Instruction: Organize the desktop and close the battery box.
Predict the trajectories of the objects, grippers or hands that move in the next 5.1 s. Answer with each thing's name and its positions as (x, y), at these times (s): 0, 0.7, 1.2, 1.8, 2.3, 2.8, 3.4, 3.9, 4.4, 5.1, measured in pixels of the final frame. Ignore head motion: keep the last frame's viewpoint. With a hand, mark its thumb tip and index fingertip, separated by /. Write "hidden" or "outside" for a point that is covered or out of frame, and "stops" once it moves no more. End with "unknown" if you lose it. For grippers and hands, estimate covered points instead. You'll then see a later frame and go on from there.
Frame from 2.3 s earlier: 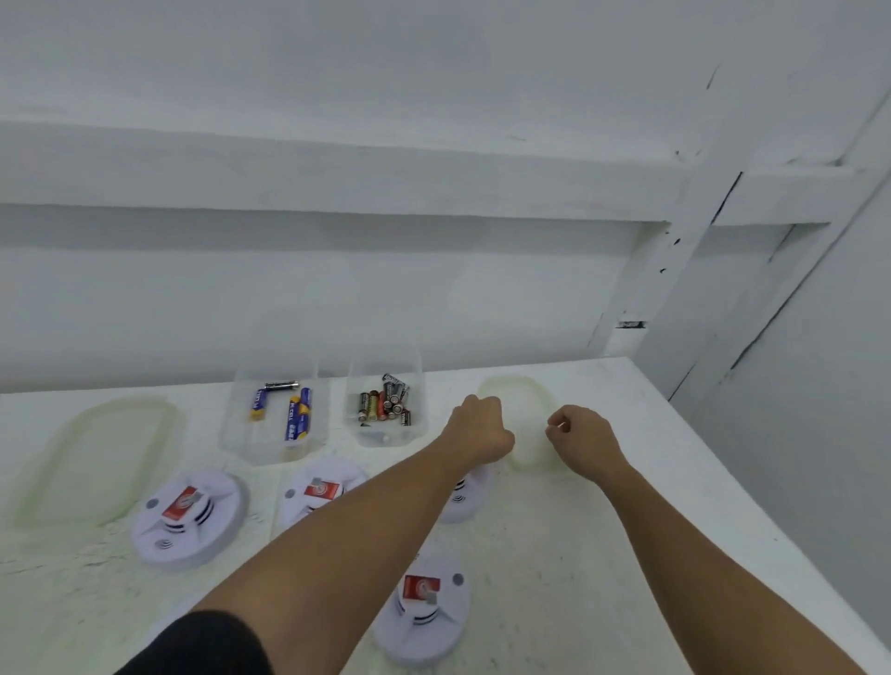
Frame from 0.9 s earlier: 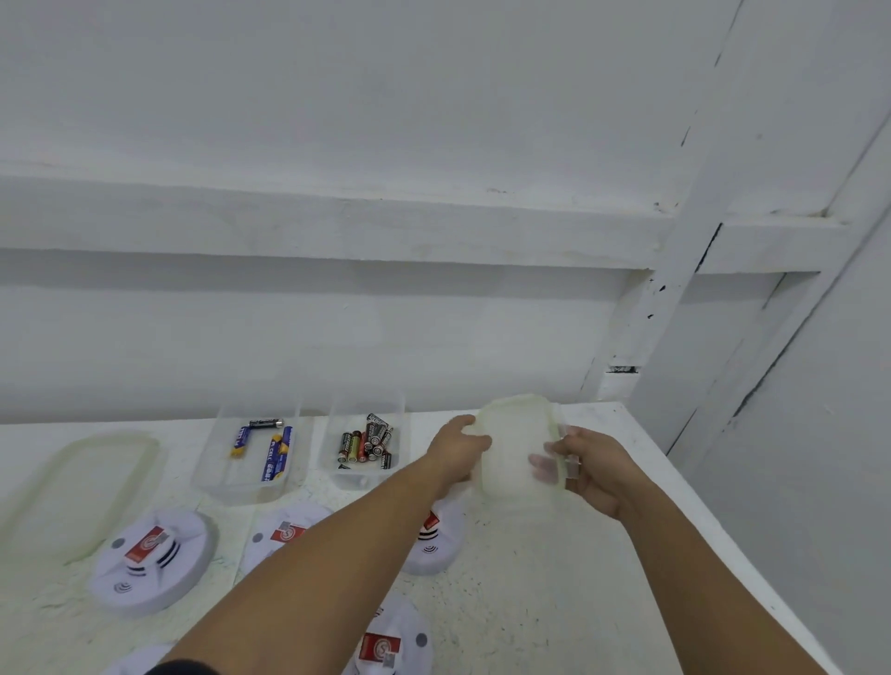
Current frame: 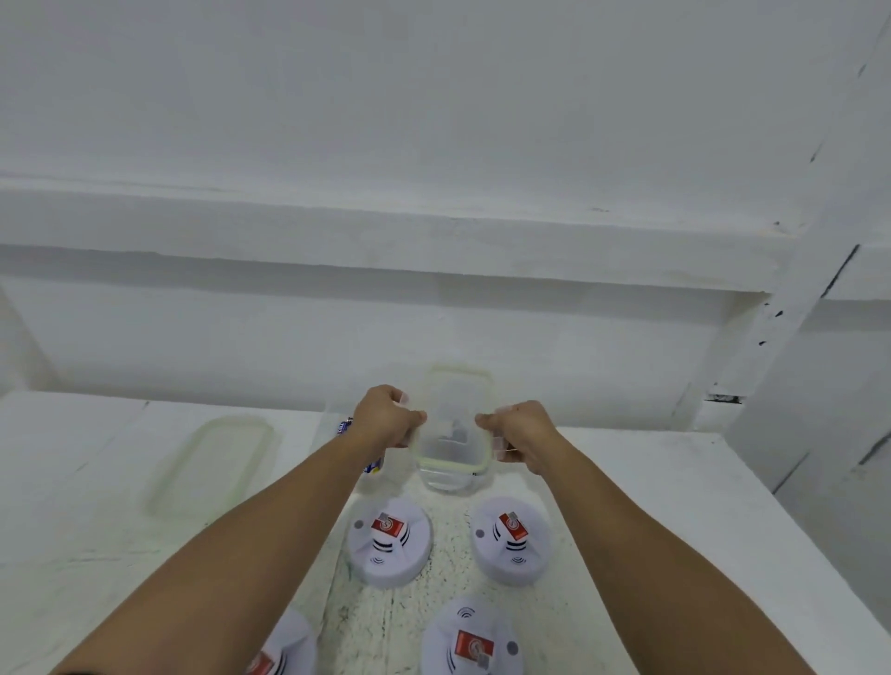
translucent lid with green rim: (455, 419) (458, 432) (459, 434) (462, 436) (462, 436) (462, 436) (478, 440) (490, 430) stops
clear box of mixed batteries: (455, 451) (455, 451) (459, 453) (462, 453) (463, 454) (462, 453) (477, 453) (490, 447) stops
left hand: (424, 415)/(407, 403) (429, 427)/(412, 422) (430, 438)/(415, 437) (436, 440)/(418, 427) (426, 444)/(424, 438) (428, 444)/(428, 437) (446, 418)/(442, 402) (450, 434)/(433, 430) (441, 436)/(444, 428) (444, 429)/(435, 422)
right hand: (473, 416)/(491, 418) (475, 437)/(486, 436) (480, 436)/(483, 435) (481, 434)/(489, 431) (482, 431)/(504, 416) (483, 432)/(487, 430) (500, 412)/(513, 401) (521, 426)/(548, 435) (523, 429)/(541, 438) (525, 428)/(539, 440)

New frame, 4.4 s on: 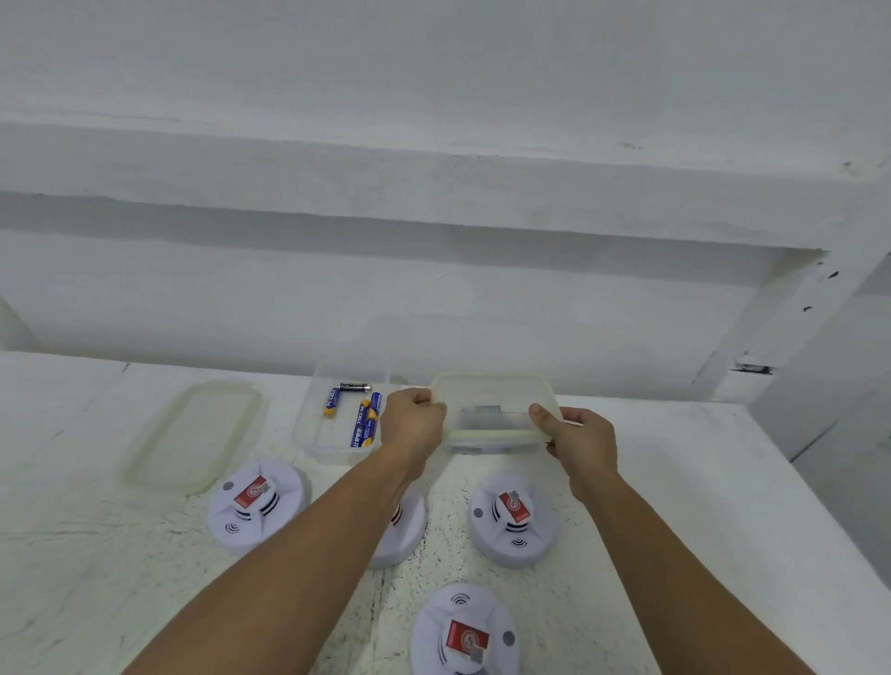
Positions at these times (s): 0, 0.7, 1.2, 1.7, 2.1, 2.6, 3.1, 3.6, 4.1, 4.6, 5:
translucent lid with green rim: (194, 436) (194, 436) (194, 436) (194, 436) (209, 441) (223, 437) (200, 405) (308, 369) (362, 394) (363, 404) (363, 402)
left hand: (439, 407)/(442, 400) (443, 400)/(433, 392) (433, 403)/(420, 386) (215, 422)/(221, 411) (134, 447)/(130, 423) (137, 436)/(138, 414) (95, 413)/(96, 393) (229, 377)/(216, 375) (301, 399)/(287, 396) stops
right hand: (530, 402)/(548, 410) (531, 400)/(547, 413) (532, 401)/(536, 377) (338, 416)/(334, 401) (222, 442)/(208, 449) (228, 434)/(218, 433) (187, 401)/(211, 374) (308, 363)/(318, 349) (359, 388)/(379, 391) (366, 395)/(380, 395) (364, 397)/(385, 398)

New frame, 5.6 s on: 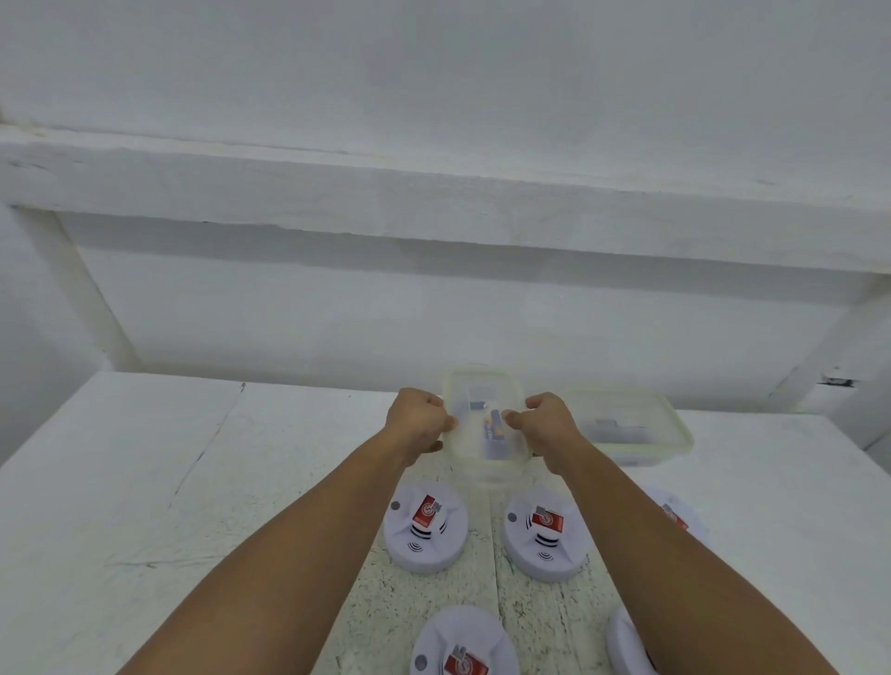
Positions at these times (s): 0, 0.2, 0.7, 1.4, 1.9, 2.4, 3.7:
translucent lid with green rim: (625, 419) (625, 419) (625, 419) (625, 419) (625, 419) (625, 419) (607, 425)
translucent lid with green rim: (486, 418) (486, 418) (483, 418) (451, 396) (451, 399) (451, 401) (490, 424)
clear box of mixed batteries: (622, 433) (622, 433) (622, 433) (622, 433) (622, 433) (622, 433) (603, 440)
clear box of blue batteries: (487, 436) (487, 436) (483, 435) (452, 413) (451, 416) (450, 416) (483, 438)
left hand: (452, 423)/(449, 416) (455, 422)/(452, 414) (453, 416)/(439, 402) (413, 398)/(388, 392) (409, 402)/(407, 399) (415, 405)/(397, 401) (500, 453)/(466, 402)
right hand: (505, 411)/(519, 413) (501, 413)/(506, 419) (503, 416)/(508, 403) (496, 409)/(536, 402) (489, 402)/(501, 412) (490, 405)/(498, 405) (615, 432)/(626, 408)

